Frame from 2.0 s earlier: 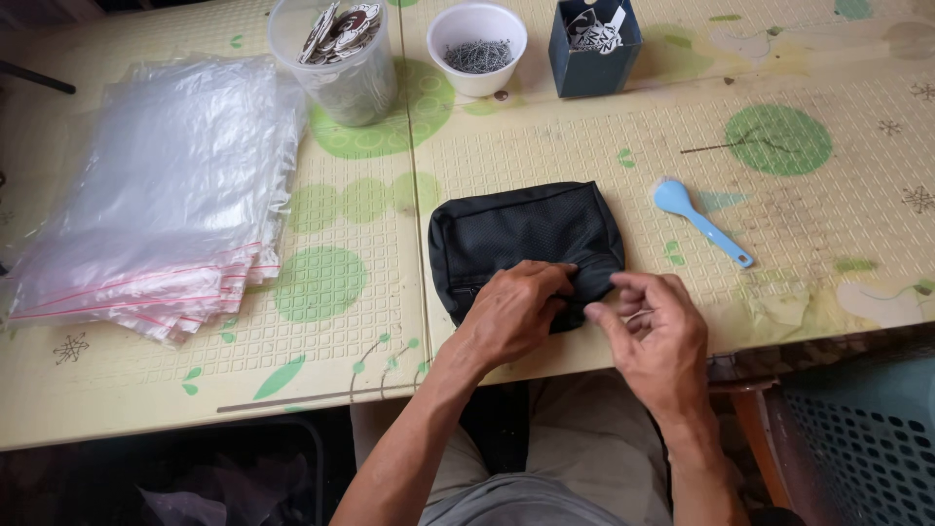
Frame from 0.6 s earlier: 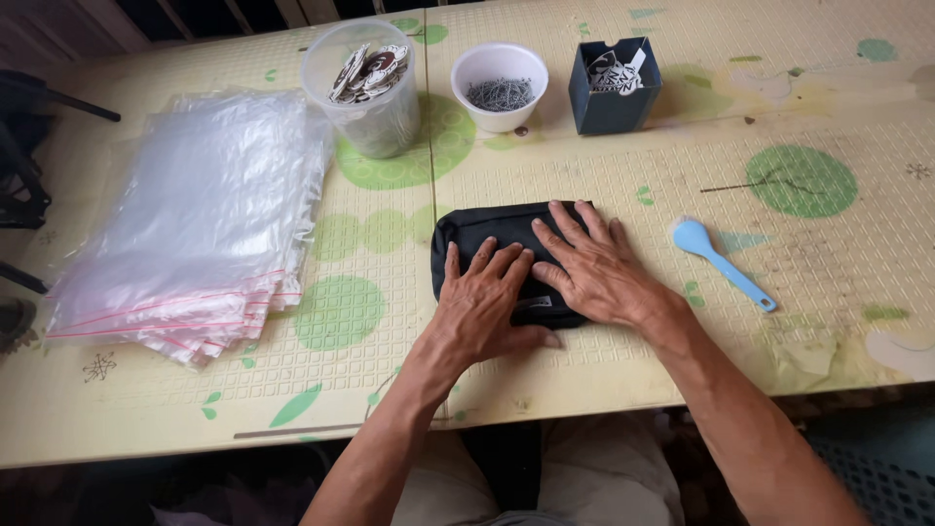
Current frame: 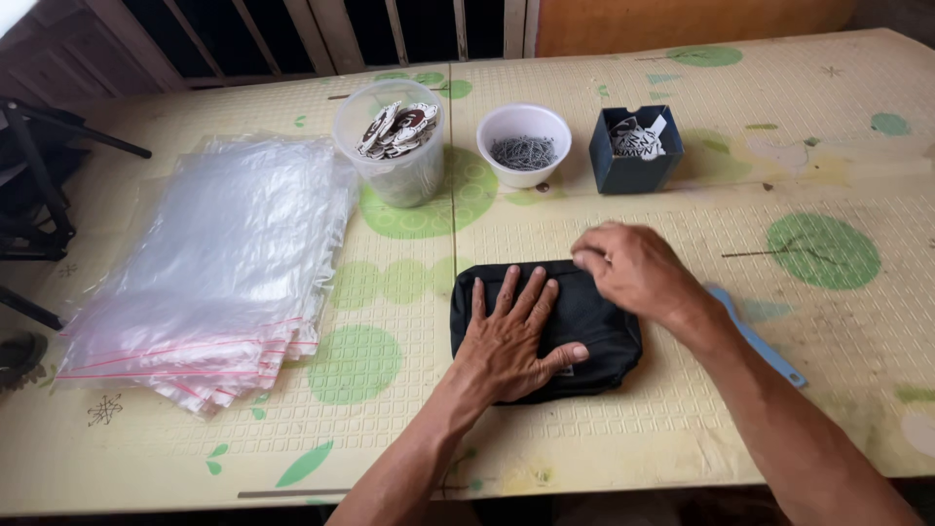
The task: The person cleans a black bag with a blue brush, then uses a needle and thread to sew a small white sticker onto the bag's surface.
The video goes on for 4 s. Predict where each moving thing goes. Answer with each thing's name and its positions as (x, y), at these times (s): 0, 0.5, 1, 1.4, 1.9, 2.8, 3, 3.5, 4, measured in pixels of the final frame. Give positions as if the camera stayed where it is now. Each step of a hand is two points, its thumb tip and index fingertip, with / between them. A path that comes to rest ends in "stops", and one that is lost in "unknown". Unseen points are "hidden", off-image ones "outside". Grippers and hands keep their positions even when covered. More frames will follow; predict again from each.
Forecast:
thin gray tag string: hidden hidden (513, 104) (544, 210) (540, 274) (534, 262) (530, 262) (536, 267) (533, 273)
left hand: (588, 353)/(554, 285) (566, 328)/(547, 275) (560, 321)/(548, 276) (519, 259)/(511, 237) (539, 254)/(538, 243) (532, 238)/(530, 239) (529, 239)/(526, 237) (517, 231)/(516, 228) (520, 249)/(505, 236)
right hand: (575, 250)/(571, 256) (515, 131)/(509, 122) (511, 95)/(517, 89) (550, 200)/(559, 181) (539, 254)/(548, 236) (533, 234)/(522, 230) (530, 237)/(527, 238) (527, 248)/(533, 239) (521, 257)/(529, 245)

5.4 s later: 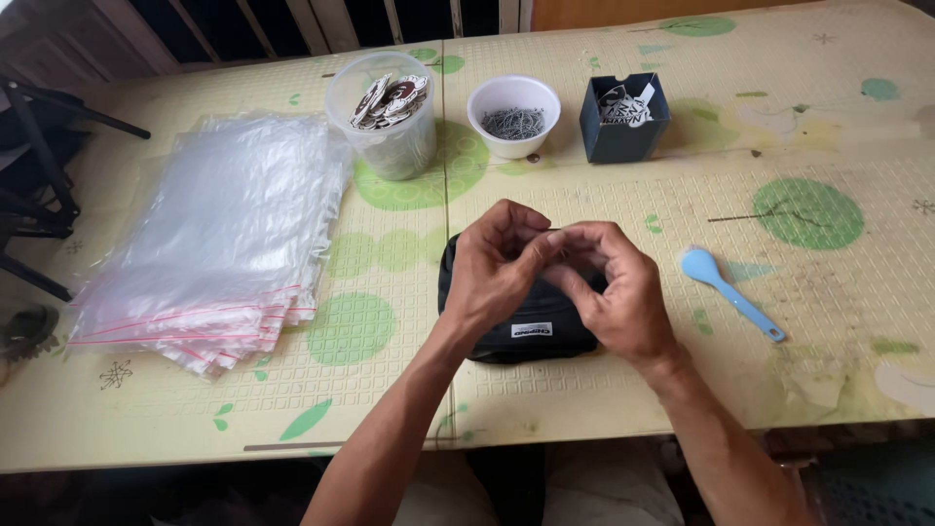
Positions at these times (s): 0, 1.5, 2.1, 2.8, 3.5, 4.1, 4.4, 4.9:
thin gray tag string: (554, 235) (619, 357) (598, 349) (595, 349) (586, 347) (585, 349) (584, 347) (594, 360)
left hand: (557, 235)/(544, 226) (591, 332)/(585, 317) (584, 338)/(589, 326) (582, 340)/(595, 333) (576, 345)/(575, 316) (575, 337)/(570, 322) (578, 339)/(573, 326) (575, 342)/(571, 329)
right hand: (550, 266)/(555, 238) (627, 358)/(623, 359) (603, 349)/(604, 355) (597, 349)/(601, 356) (592, 349)/(590, 353) (606, 348)/(586, 340) (595, 343)/(587, 349) (584, 352)/(584, 352)

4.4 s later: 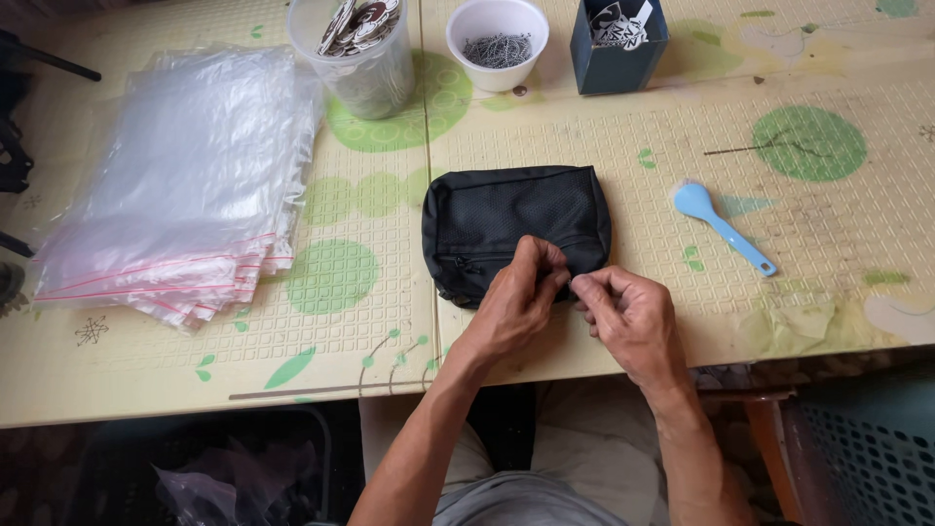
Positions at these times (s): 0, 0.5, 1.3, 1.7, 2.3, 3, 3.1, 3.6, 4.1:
thin gray tag string: (571, 286) (581, 298) (584, 297) (590, 307) (568, 279) (589, 303) stops

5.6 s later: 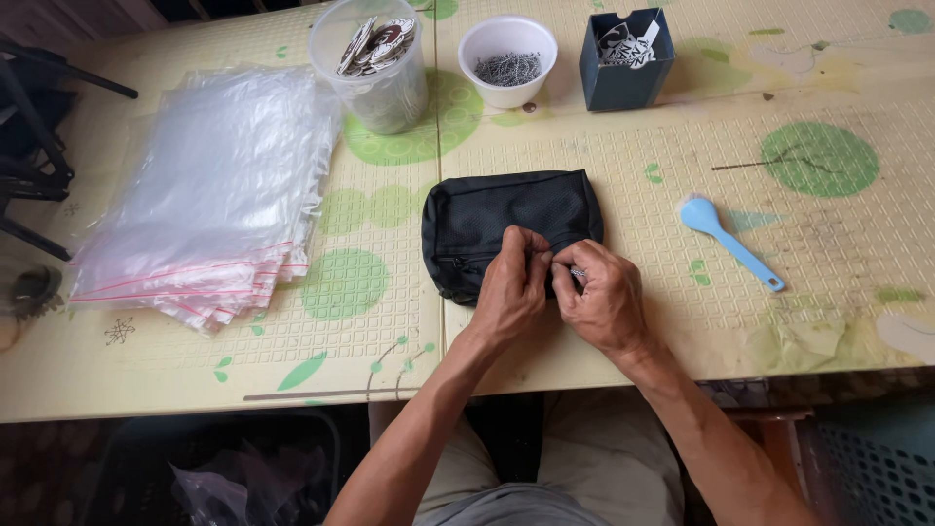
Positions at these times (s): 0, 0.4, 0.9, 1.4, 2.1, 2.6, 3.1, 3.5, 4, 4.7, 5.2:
white and brown cartoon tag: hidden hidden hidden hidden (349, 35) (525, 249) (526, 250) (542, 258) stops
left hand: (545, 255)/(540, 249) (541, 248)/(538, 241) (340, 66)/(342, 51) (326, 71)/(336, 57) (356, 57)/(341, 32) (510, 275)/(527, 251) (508, 278)/(520, 261) (523, 289)/(539, 272) (523, 288)/(539, 268) (548, 266)/(550, 251) (552, 262)/(549, 238)

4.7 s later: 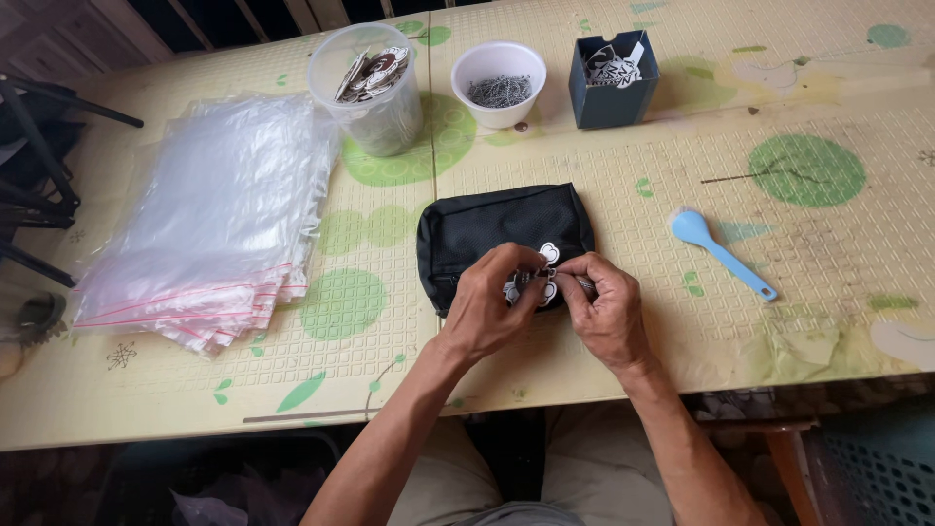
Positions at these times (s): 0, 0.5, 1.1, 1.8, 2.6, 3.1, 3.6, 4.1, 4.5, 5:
thin gray tag string: (580, 282) (582, 282) (582, 277) (568, 279) (580, 282) (579, 284) (580, 304) (581, 307) (573, 310) (585, 316)
white and brown cartoon tag: (533, 275) (539, 272) (549, 267) (555, 272) (547, 264) stops
left hand: (542, 280)/(543, 266) (545, 276)/(542, 252) (548, 279)/(544, 269) (553, 292)/(547, 277) (546, 290)/(556, 271) (554, 307)/(558, 279) (552, 292)/(557, 281) (556, 278)/(551, 273) (551, 274)/(551, 273) (564, 287)/(559, 284)
right hand: (558, 271)/(554, 272) (558, 273)/(554, 273) (561, 272)/(556, 269) (572, 278)/(562, 271) (564, 278)/(563, 280) (570, 280)/(567, 285) (595, 280)/(583, 282) (580, 295)/(581, 279) (569, 297)/(555, 292) (586, 299)/(583, 290)

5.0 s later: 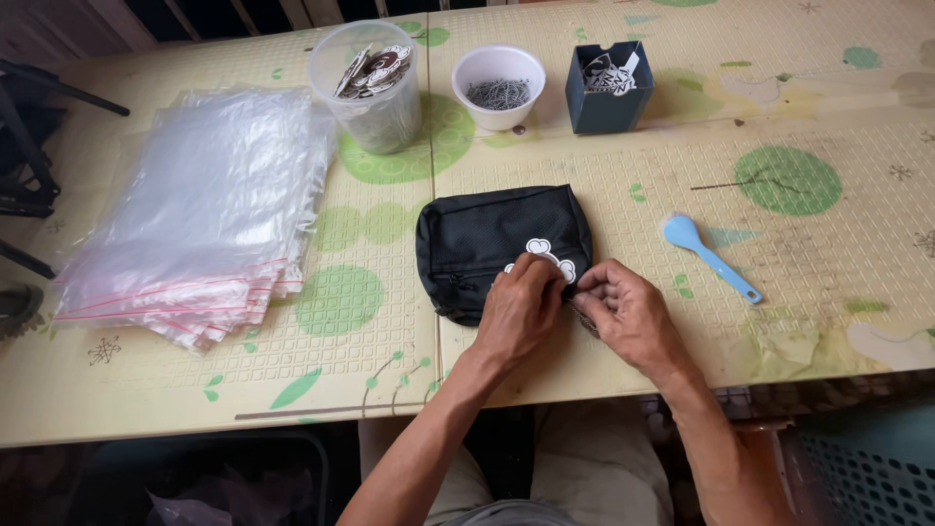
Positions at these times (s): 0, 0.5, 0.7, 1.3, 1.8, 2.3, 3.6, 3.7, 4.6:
thin gray tag string: (581, 314) (568, 295) (569, 289) (566, 309) (564, 302) (563, 298) (564, 284) (563, 284) (559, 292)
right hand: (582, 297)/(579, 288) (572, 298)/(568, 291) (577, 285)/(574, 287) (599, 278)/(593, 291) (568, 294)/(566, 295) (562, 295)/(569, 300) (570, 280)/(571, 282) (570, 280)/(572, 283) (567, 290)/(568, 296)

